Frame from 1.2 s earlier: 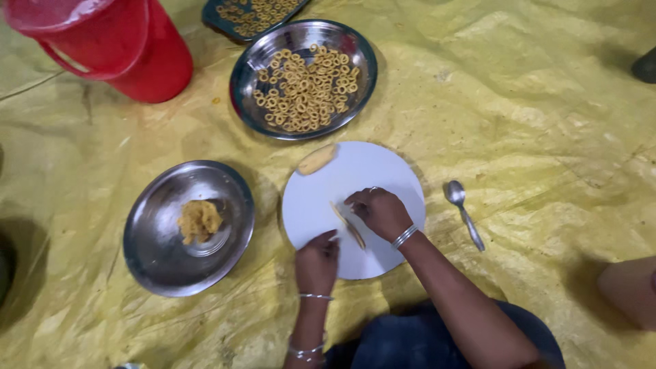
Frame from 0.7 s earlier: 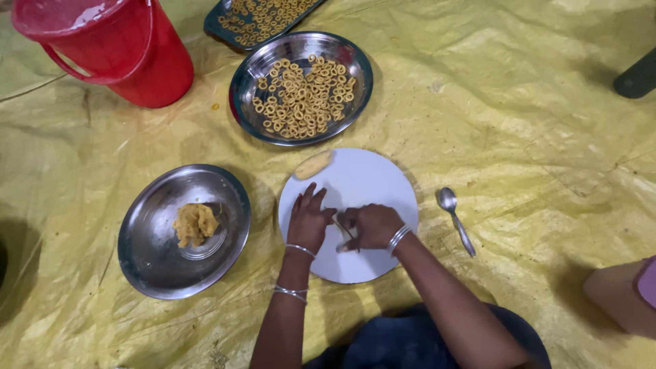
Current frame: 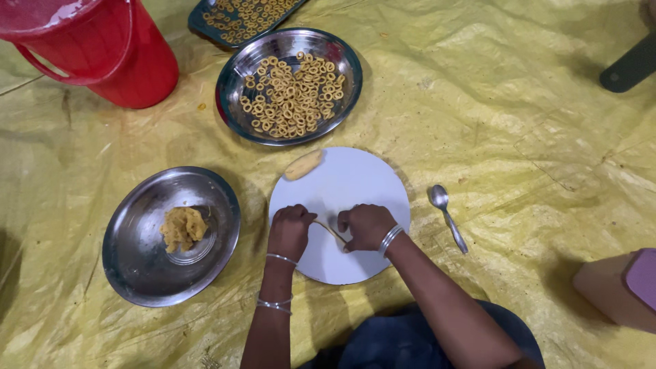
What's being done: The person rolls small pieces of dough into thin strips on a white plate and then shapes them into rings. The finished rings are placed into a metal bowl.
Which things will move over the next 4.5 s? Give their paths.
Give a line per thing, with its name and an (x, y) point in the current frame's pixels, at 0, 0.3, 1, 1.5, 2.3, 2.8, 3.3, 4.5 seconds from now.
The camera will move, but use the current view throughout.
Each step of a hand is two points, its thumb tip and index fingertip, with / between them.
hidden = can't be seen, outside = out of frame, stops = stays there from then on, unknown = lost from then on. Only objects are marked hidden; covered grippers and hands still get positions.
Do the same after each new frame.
thin dough strip: (328, 230) (326, 229) (328, 216) (327, 224) (327, 211) (328, 214) (328, 215) (330, 224)
left hand: (307, 222)/(315, 217) (305, 226)/(310, 221) (312, 224)/(307, 207) (373, 241)/(345, 212) (367, 216)/(344, 191) (375, 224)/(349, 198) (364, 231)/(338, 205) (367, 245)/(345, 215)
right hand: (349, 253)/(348, 233) (347, 249)/(348, 235) (364, 198)/(361, 193) (363, 193)/(362, 182) (360, 195)/(360, 186) (360, 196)/(359, 187) (360, 196)/(359, 188) (433, 155)/(426, 138)

